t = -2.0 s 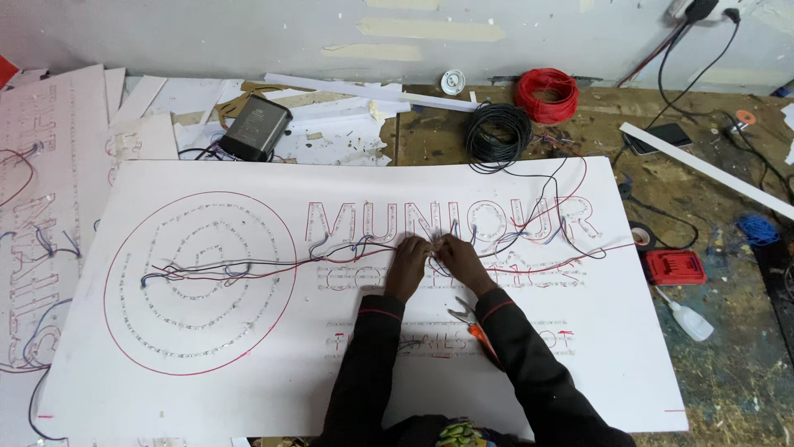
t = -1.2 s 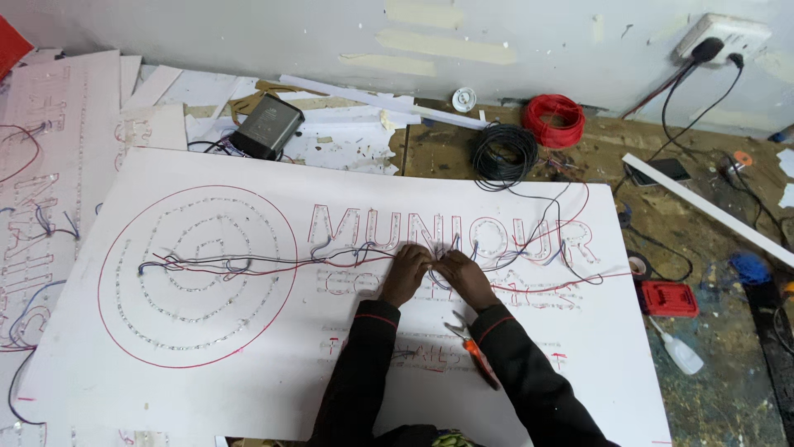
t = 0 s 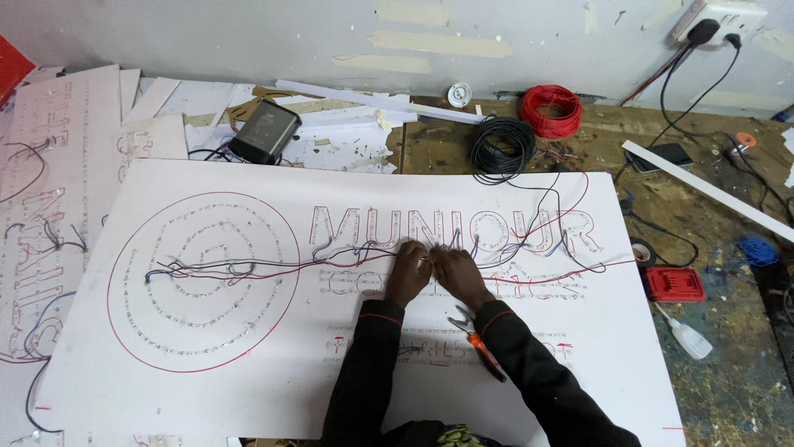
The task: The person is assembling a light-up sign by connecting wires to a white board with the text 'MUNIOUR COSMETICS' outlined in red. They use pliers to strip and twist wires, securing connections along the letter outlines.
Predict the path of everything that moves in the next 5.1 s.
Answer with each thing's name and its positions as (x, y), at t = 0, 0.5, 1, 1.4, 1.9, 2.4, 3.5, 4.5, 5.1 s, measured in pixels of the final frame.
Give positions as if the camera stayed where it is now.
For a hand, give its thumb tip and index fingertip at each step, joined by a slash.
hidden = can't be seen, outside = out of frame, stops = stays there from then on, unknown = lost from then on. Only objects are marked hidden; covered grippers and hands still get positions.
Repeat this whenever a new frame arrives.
left hand: (432, 262)/(428, 261) (432, 263)/(429, 260) (432, 265)/(433, 259) (433, 259)/(436, 259) (434, 258)/(436, 261) (434, 258)/(433, 259) (434, 238)/(433, 243) (435, 249)/(433, 245) (429, 255)/(430, 254)
right hand: (433, 259)/(430, 255) (436, 259)/(434, 255) (439, 256)/(445, 263) (442, 259)/(443, 255) (448, 259)/(449, 264) (445, 266)/(444, 281) (446, 272)/(443, 277) (444, 261)/(442, 262) (437, 263)/(436, 268)

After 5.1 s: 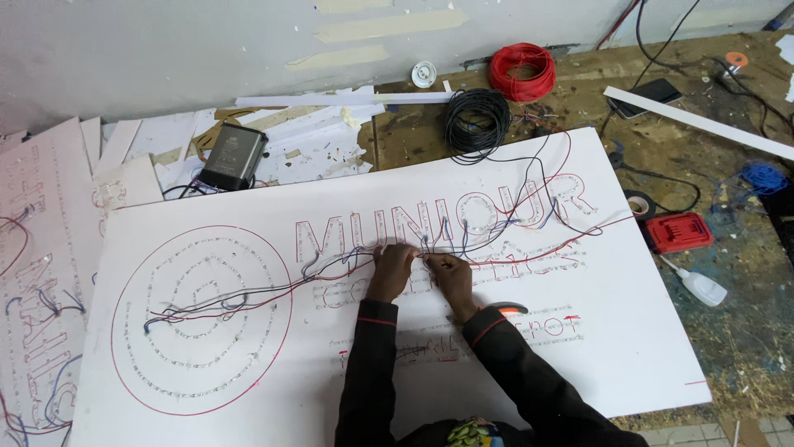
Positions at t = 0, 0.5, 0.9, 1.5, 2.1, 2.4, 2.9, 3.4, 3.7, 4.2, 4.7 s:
right hand: (427, 257)/(427, 262) (427, 256)/(427, 260) (427, 254)/(428, 255) (434, 246)/(432, 248) (434, 246)/(437, 250) (435, 249)/(434, 251) (442, 264)/(434, 246) (433, 261)/(429, 262) (431, 253)/(436, 259) (427, 259)/(428, 258) (442, 237)/(443, 240)

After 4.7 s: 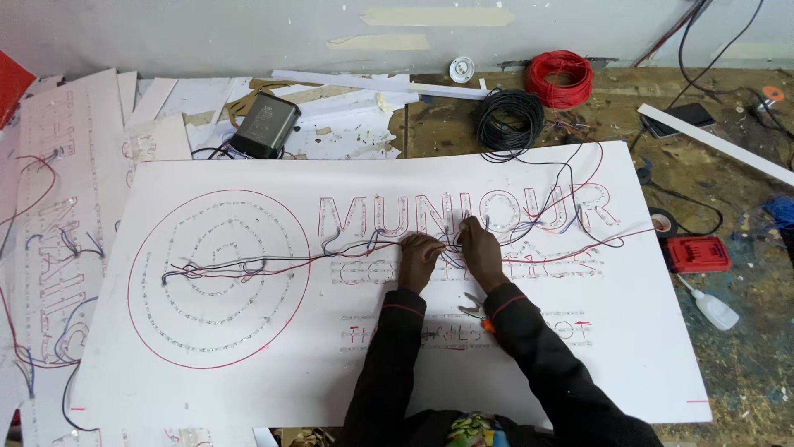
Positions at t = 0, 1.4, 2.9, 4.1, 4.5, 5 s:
bunch of red and black wires: (444, 247) (446, 243) (466, 248) (470, 248) (467, 248) (470, 242)
left hand: (446, 246)/(446, 246) (447, 246)/(447, 243) (471, 249)/(470, 247) (469, 246)/(471, 251) (469, 248)/(471, 251) (469, 246)/(475, 242)
right hand: (463, 226)/(463, 230) (451, 238)/(449, 244) (495, 288)/(504, 281) (513, 274)/(517, 269) (534, 291)/(543, 297) (572, 231)/(583, 226)

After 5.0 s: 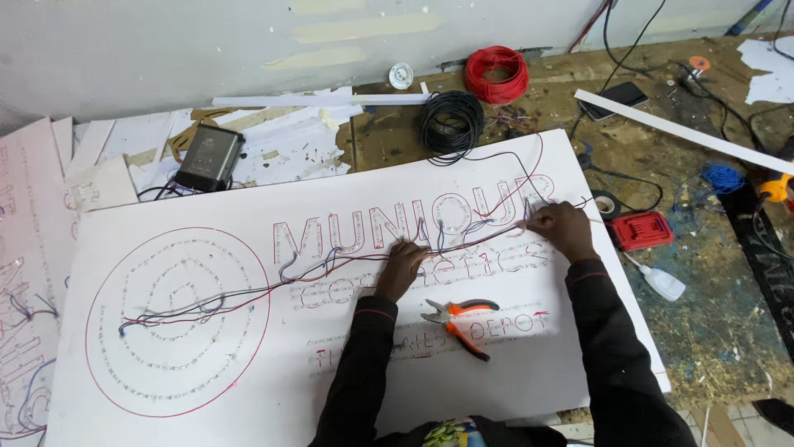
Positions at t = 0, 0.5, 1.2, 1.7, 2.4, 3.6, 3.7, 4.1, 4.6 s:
orange-handled pliers: (455, 319) (455, 319) (455, 319) (455, 319) (455, 319) (447, 270) (447, 270) (465, 296) (455, 277)
left hand: (428, 257)/(433, 251) (429, 245)/(426, 251) (450, 240)/(432, 237) (419, 205)/(416, 205) (428, 256)/(428, 251) (428, 244)/(426, 243) (428, 244)/(427, 241) (431, 253)/(428, 257) (425, 243)/(425, 240)
right hand: (523, 227)/(533, 220) (517, 225)/(535, 222) (514, 227)/(531, 222) (517, 228)/(534, 223) (503, 259)/(522, 236) (444, 279)/(438, 272) (447, 273)/(439, 270) (465, 287)/(450, 298) (440, 276)/(443, 285)

